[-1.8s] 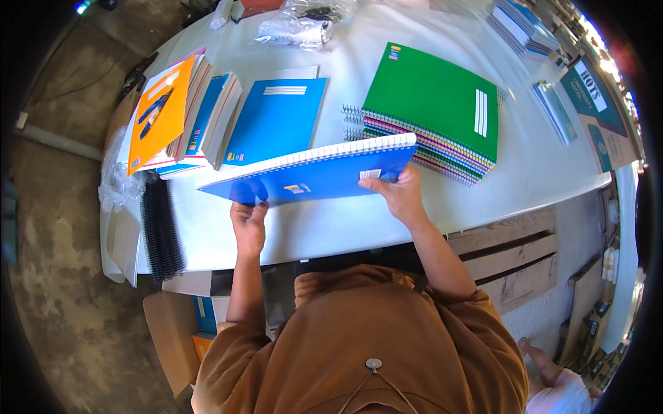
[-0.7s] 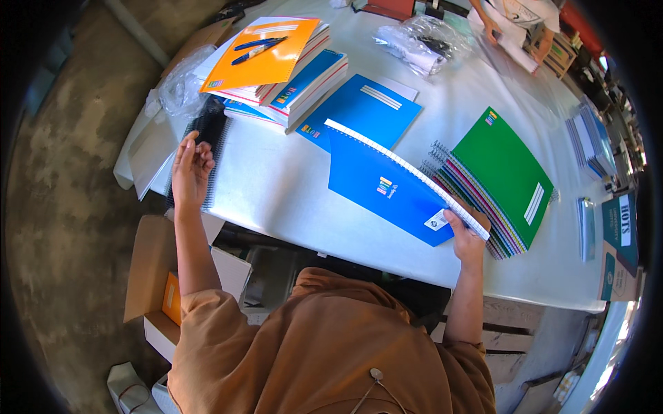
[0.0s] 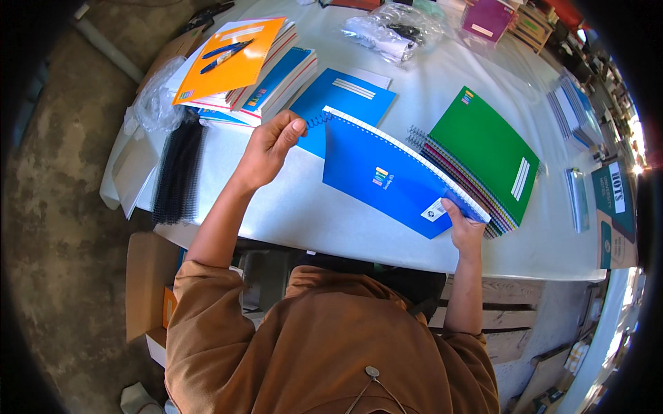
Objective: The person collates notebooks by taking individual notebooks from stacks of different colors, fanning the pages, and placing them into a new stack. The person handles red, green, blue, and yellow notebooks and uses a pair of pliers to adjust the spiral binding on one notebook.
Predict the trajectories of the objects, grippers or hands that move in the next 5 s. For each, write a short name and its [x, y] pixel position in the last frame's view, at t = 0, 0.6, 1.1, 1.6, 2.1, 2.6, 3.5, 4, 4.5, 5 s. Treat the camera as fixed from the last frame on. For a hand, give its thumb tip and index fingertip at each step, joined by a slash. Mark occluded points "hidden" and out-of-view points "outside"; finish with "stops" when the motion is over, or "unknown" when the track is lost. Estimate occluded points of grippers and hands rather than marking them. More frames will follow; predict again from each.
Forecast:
dark blue notebook: [392, 177] [390, 178] [390, 180] [389, 182] [389, 187] [388, 188] [373, 197] [390, 209] [400, 215] [401, 221]
black spiral binding coil: [309, 123] [254, 169] [251, 168] [248, 168] [303, 125] [313, 125] [299, 130] [320, 134] [336, 131] [372, 175]
left hand: [297, 121]/[302, 132] [302, 105]/[291, 142] [323, 147]/[315, 133] [307, 105]/[299, 137] [316, 125]/[313, 118] [318, 133]/[324, 119] [341, 200]/[318, 125] [356, 241]/[356, 178] [368, 241]/[370, 177] [383, 212]/[358, 155]
right hand: [445, 200]/[450, 181] [441, 206]/[444, 190] [444, 208]/[447, 192] [441, 217]/[439, 197] [441, 220]/[442, 200] [436, 217]/[435, 199] [419, 234]/[420, 217] [423, 248]/[428, 230] [422, 250]/[427, 234] [424, 246]/[432, 224]

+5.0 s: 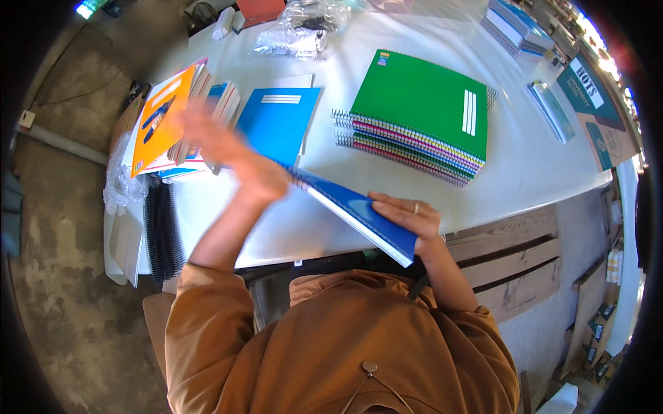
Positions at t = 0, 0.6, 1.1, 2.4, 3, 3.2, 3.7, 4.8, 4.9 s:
dark blue notebook: [347, 207] [343, 187] [332, 198] [316, 176] [314, 172] [287, 161] [270, 159] [423, 94] [421, 94]
black spiral binding coil: [293, 177] [318, 156] [269, 166] [295, 145] [317, 151] [296, 145] [278, 147] [436, 61] [433, 61]
left hand: [323, 206]/[270, 165] [362, 157]/[314, 93] [323, 240]/[317, 180] [359, 220]/[350, 175] [371, 269]/[367, 191] [393, 236]/[374, 157] [375, 195]/[378, 184] [351, 91]/[347, 100] [353, 91]/[347, 108]
right hand: [382, 222]/[379, 199] [385, 204]/[381, 180] [364, 227]/[362, 197] [368, 207]/[359, 180] [363, 206]/[351, 170] [351, 209]/[348, 170] [348, 199]/[345, 182] [477, 131]/[482, 125] [475, 131]/[479, 128]

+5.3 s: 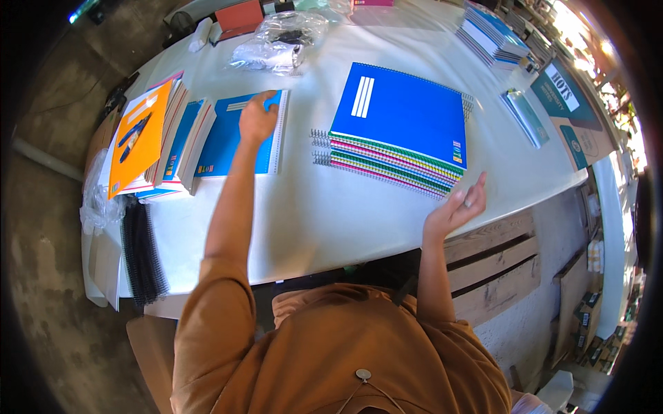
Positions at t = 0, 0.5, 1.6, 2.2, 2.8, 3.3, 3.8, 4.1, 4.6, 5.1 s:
light blue notebook: [238, 135] [261, 201] [371, 227] [326, 218] [312, 219] [320, 207] [320, 192] [315, 190] [315, 193] [319, 198]
black spiral binding coil: hidden hidden hidden hidden hidden hidden [152, 254] [204, 222] [228, 152] [223, 161]
left hand: [277, 99]/[274, 93] [283, 181]/[270, 159] [368, 201]/[363, 187] [309, 167]/[302, 152] [154, 247]/[145, 252] [162, 256]/[152, 264] [121, 242]/[116, 217] [193, 182]/[202, 177] [226, 153]/[226, 165] [241, 159]/[238, 148]
right hand: [453, 185]/[473, 181] [312, 268]/[307, 225] [379, 226]/[383, 207] [345, 225]/[341, 207] [351, 227]/[339, 206] [359, 220]/[350, 197] [380, 204]/[377, 187] [385, 196]/[390, 176] [385, 199]/[384, 185] [389, 206]/[395, 183]

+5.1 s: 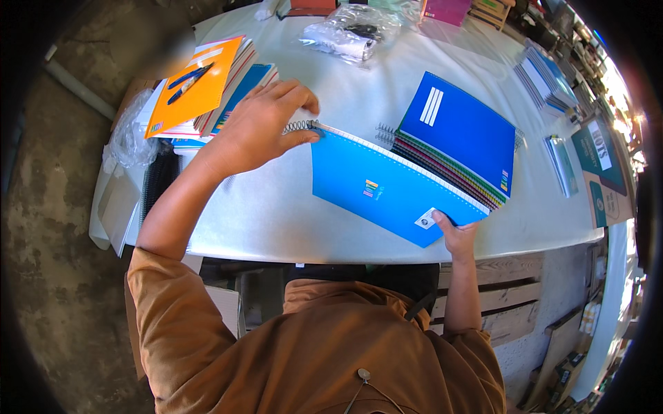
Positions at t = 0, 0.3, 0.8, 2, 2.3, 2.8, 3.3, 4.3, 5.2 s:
light blue notebook: [383, 187] [382, 186] [384, 192] [371, 218] [377, 210] [382, 199] [386, 212] [366, 195] [372, 177]
black spiral binding coil: [290, 127] [254, 163] [312, 128] [292, 156] [300, 128] [291, 125] [313, 117] [323, 170] [356, 159]
left hand: [310, 130]/[308, 119] [307, 124]/[319, 105] [337, 154]/[334, 98] [342, 234]/[317, 177] [352, 224]/[346, 157] [388, 154]/[364, 151] [387, 180]/[366, 114] [370, 264]/[365, 189] [396, 282]/[413, 205]
right hand: [433, 213]/[444, 193] [431, 213]/[429, 199] [425, 230]/[424, 213] [402, 243]/[405, 223] [409, 241]/[411, 222] [411, 225]/[409, 205] [409, 233]/[411, 206] [384, 245]/[378, 205] [392, 222]/[407, 188]

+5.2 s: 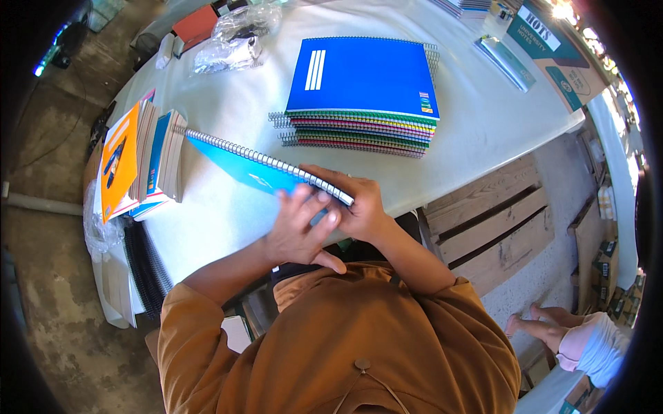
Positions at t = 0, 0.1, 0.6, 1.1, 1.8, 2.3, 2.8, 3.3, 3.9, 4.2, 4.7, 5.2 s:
light blue notebook: [261, 173] [298, 192] [252, 171] [230, 162] [293, 211] [373, 69] [367, 73] [363, 68] stops
black spiral binding coil: [259, 157] [238, 155] [261, 153] [240, 146] [302, 193] [375, 111] [355, 114] [329, 106] stops
blue-handled pliers: [114, 160] [114, 160] [114, 160] [114, 160] [114, 160] [114, 160] [114, 160] [115, 154] [108, 162] [296, 140] [288, 136] [294, 137]
left hand: [343, 258]/[318, 178] [352, 258]/[324, 172] [344, 228]/[306, 160] [331, 186]/[336, 151] [303, 198]/[294, 171] [323, 109]/[323, 90] [318, 112]/[302, 95] [113, 156]/[102, 153] [113, 160]/[122, 150] [280, 129]/[316, 124] [276, 125]/[304, 125] [281, 120]/[307, 128]
right hand: [309, 203]/[302, 165] [307, 206]/[297, 170] [303, 201]/[299, 166] [314, 187]/[309, 161] [316, 202]/[306, 179] [436, 119]/[430, 109] [436, 106]/[449, 88] [336, 76]/[334, 58] [277, 98]/[285, 103] [268, 96]/[277, 104] [267, 107]/[270, 108] [270, 106]/[272, 107]

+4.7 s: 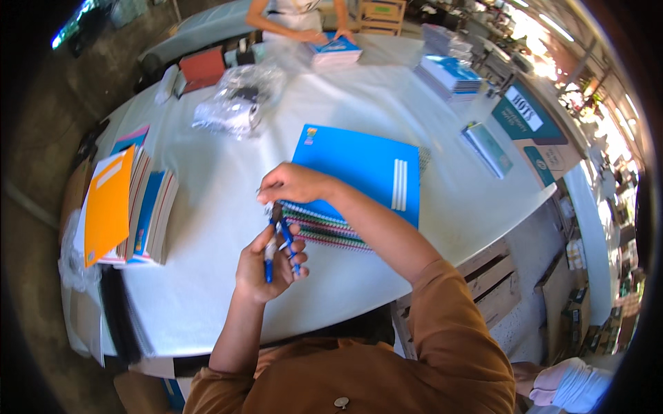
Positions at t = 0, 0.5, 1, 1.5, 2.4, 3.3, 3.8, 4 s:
blue-handled pliers: [280, 238] [285, 238] [289, 230] [281, 221] [202, 260] stops
left hand: [270, 226]/[296, 230] [274, 220]/[299, 231] [277, 218]/[304, 232] [285, 235]/[274, 232] [185, 269]/[195, 258] unknown
right hand: [261, 201]/[262, 200] [264, 201]/[264, 199] [265, 199]/[268, 199] [266, 191]/[269, 193] [237, 300]/[216, 283] unknown

